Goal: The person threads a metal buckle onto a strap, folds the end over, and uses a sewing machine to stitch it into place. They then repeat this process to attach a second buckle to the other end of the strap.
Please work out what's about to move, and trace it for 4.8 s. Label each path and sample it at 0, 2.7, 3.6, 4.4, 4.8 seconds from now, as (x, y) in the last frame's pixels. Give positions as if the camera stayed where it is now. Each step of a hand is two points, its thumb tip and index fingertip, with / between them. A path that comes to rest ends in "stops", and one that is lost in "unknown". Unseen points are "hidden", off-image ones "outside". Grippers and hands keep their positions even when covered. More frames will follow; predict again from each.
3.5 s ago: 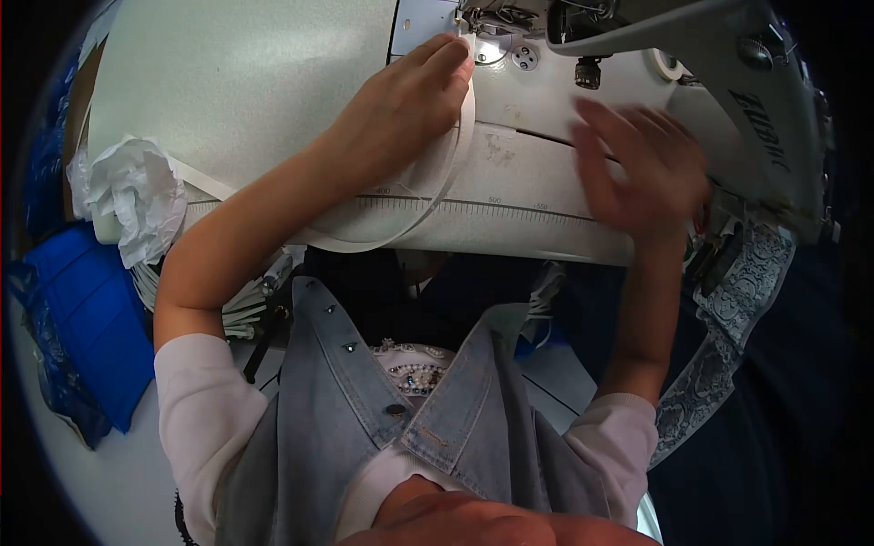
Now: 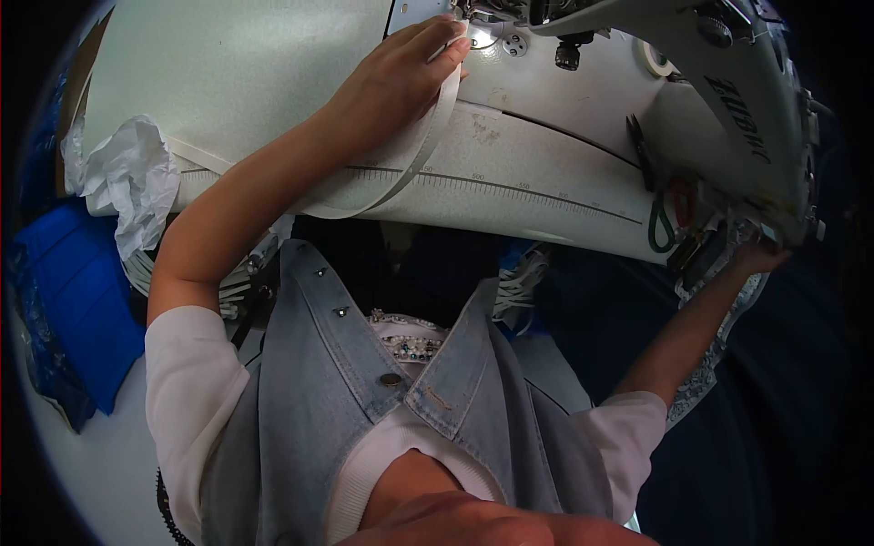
white strap: (422, 157) (414, 157) (414, 158) (405, 173) (406, 170)
right hand: (794, 249)/(791, 228) (800, 221)/(798, 198) (802, 230)/(799, 219) (813, 209)/(812, 201) (801, 211)/(801, 205)

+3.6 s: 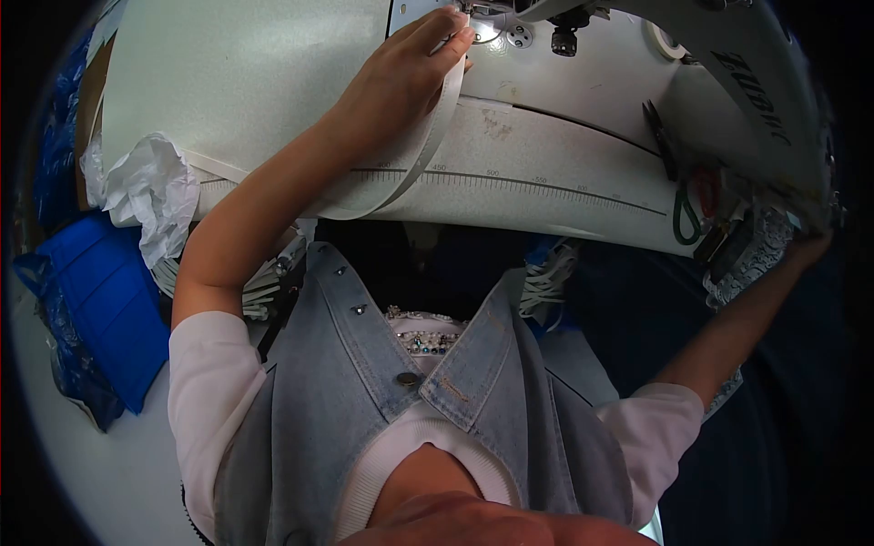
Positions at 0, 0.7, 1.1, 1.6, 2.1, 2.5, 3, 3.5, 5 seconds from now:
white strap: (425, 157) (408, 177) (415, 174) (428, 164) (455, 190) (448, 188) (396, 220) (390, 206) hidden
left hand: (456, 63)/(483, 34) (456, 70)/(476, 39) (460, 74)/(478, 42) (459, 73)/(472, 42) (452, 89)/(469, 61) (441, 100)/(468, 70) (184, 181)/(163, 171) (176, 200)/(170, 187) (338, 208)/(341, 221)
right hand: (827, 219)/(824, 207) (836, 196)/(835, 187) (826, 198)/(825, 192) (824, 200)/(822, 193) (775, 245)/(765, 246) (604, 185)/(611, 192) (442, 150)/(427, 128) (460, 150)/(440, 125) (201, 202)/(151, 199)

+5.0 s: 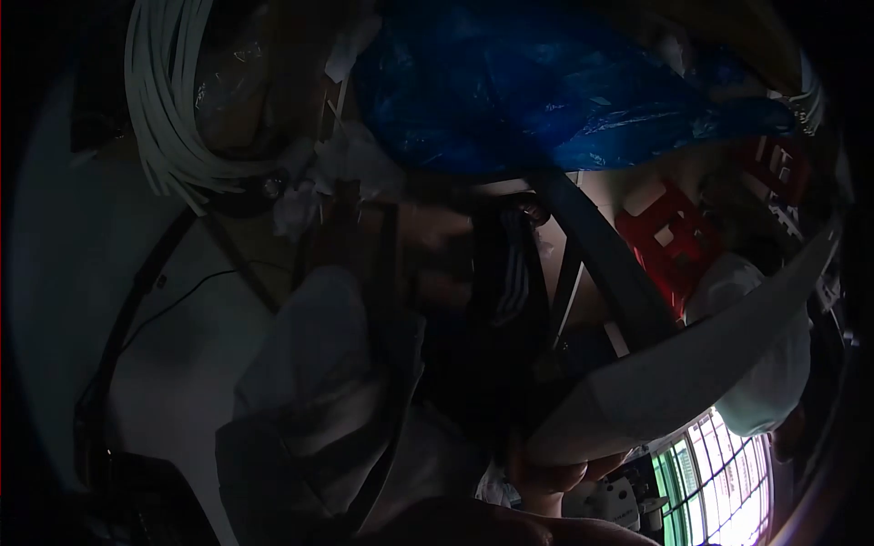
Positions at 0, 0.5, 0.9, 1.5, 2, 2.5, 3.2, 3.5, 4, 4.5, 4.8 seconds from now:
white strap: hidden hidden hidden hidden hidden (544, 533) (540, 505) (548, 503) (555, 501) stops
crumpled white paper wrapping: (358, 161) (358, 161) (372, 170) (368, 161) (349, 169) outside (695, 415) stops
left hand: (352, 169)/(335, 174) (389, 152)/(359, 164) (373, 170)/(364, 166) (380, 142)/(369, 141) (339, 152)/(329, 142) (604, 529)/(643, 540) (631, 497)/(634, 497) (590, 464)/(591, 465) (579, 468)/(586, 471) (560, 473)/(563, 473) (564, 471)/(568, 470)
right hand: (520, 440)/(574, 476) (515, 427)/(568, 460) (519, 428)/(572, 462) (521, 425)/(581, 458) (515, 431)/(577, 448) (518, 483)/(556, 497) (535, 479)/(541, 481) (543, 479)/(548, 481) (564, 469)/(565, 469) (538, 488)/(545, 488) (534, 478)/(541, 479)

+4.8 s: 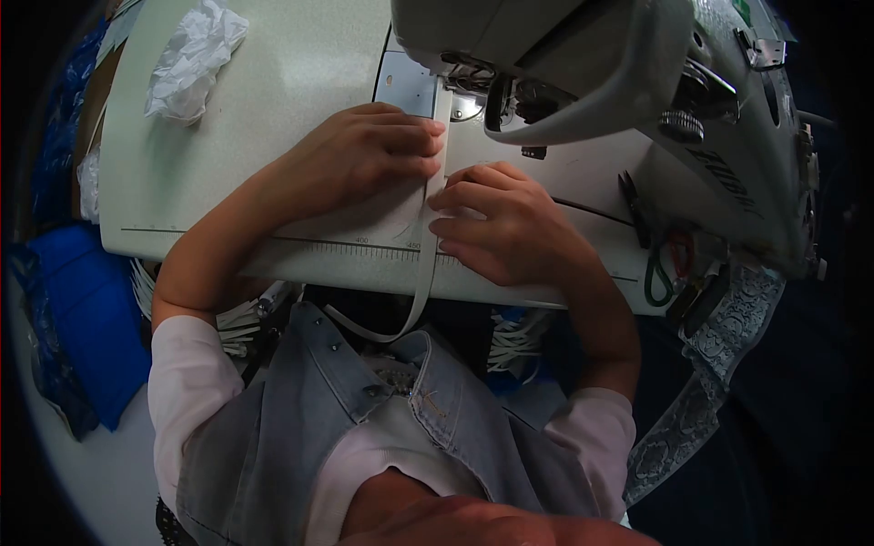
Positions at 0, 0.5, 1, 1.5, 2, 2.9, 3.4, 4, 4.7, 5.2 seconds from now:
white strap: (432, 212) (430, 216) (430, 213) (433, 208) (434, 198) (433, 152) (436, 140) (436, 138) (435, 141) (426, 163)
crumpled white paper wrapping: (194, 60) (194, 60) (194, 60) (194, 60) (194, 60) (194, 60) (194, 60) (194, 60) (194, 60) (213, 45)
left hand: (409, 176)/(424, 164) (415, 152)/(433, 129) (411, 155)/(438, 134) (409, 158)/(436, 140) (414, 154)/(434, 132) (413, 153)/(443, 118) (408, 160)/(433, 144) (410, 175)/(421, 166) (407, 164)/(413, 156) (165, 60)/(170, 46)
right hand: (455, 247)/(443, 233) (455, 223)/(441, 198) (457, 218)/(441, 191) (456, 225)/(442, 199) (454, 218)/(444, 194) (461, 201)/(445, 180) (460, 202)/(445, 178) (479, 181)/(468, 164) (481, 173)/(473, 160) (491, 146)/(491, 142)

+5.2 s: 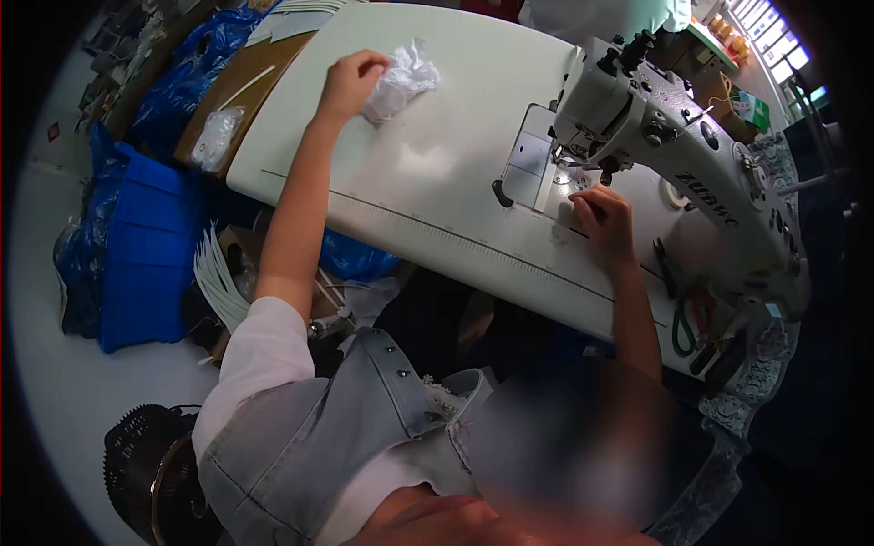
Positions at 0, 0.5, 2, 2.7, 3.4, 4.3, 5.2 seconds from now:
white strap: (545, 188) (545, 188) (545, 188) (545, 188) (557, 171) (556, 170) (546, 194)
crumpled white paper wrapping: (400, 82) (433, 139) (441, 191) (382, 76) stops
small metal buckle: hidden hidden hidden (491, 209) (571, 196) (554, 190) (548, 178)
left hand: (381, 69)/(384, 62) (421, 151)/(436, 136) (410, 162)/(405, 152) (486, 206)/(487, 198) (538, 206)/(557, 192) (541, 187)/(549, 183) (545, 179)/(546, 172)
right hand: (576, 201)/(576, 200) (538, 205)/(537, 200) (451, 243)/(465, 205) (504, 213)/(502, 207) (575, 192)/(570, 192) (560, 190)/(563, 189) (560, 175)/(564, 170)

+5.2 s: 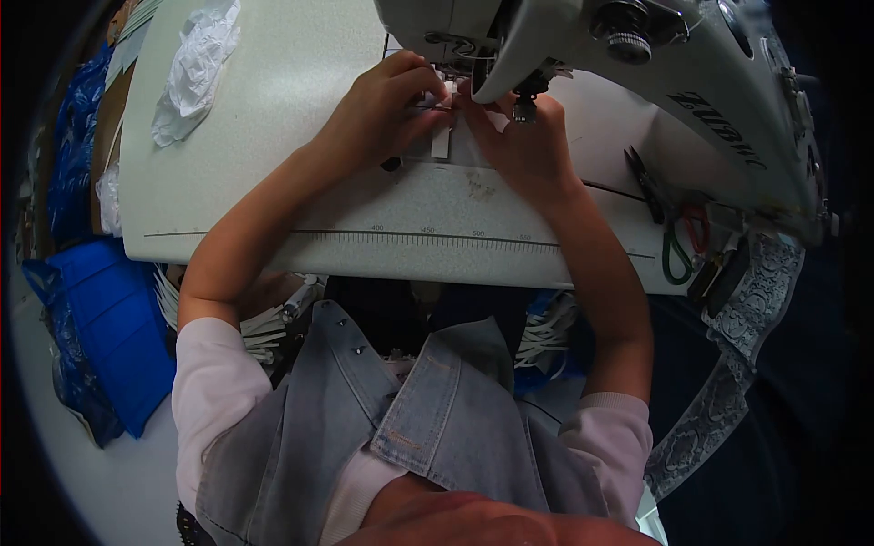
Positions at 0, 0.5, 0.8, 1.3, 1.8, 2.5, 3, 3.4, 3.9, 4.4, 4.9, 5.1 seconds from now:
white strap: (442, 132) (441, 125) (446, 110) (450, 102) (446, 120) (445, 92) stops
small metal buckle: (440, 106) (444, 105) (449, 107) (450, 97) (447, 86) (444, 104) (446, 106) (448, 108) (448, 108) (455, 105) (447, 114) (441, 111)
left hand: (438, 108)/(435, 97) (425, 114)/(415, 99) (436, 111)/(426, 93) (430, 105)/(434, 84) (435, 85)/(435, 74) (430, 111)/(435, 94) (432, 118)/(438, 105) (432, 116)/(439, 102) (436, 115)/(442, 98) (435, 122)/(443, 103) (427, 113)/(439, 103) (421, 109)/(439, 100)
right hand: (458, 98)/(462, 88) (442, 142)/(464, 135) (441, 145)/(463, 137) (447, 133)/(461, 128) (444, 141)/(458, 116) (467, 130)/(449, 116) (473, 166)/(464, 125) (470, 168)/(460, 121) (471, 168)/(459, 127) (470, 144)/(482, 141) (469, 145)/(465, 123) (457, 144)/(448, 107)

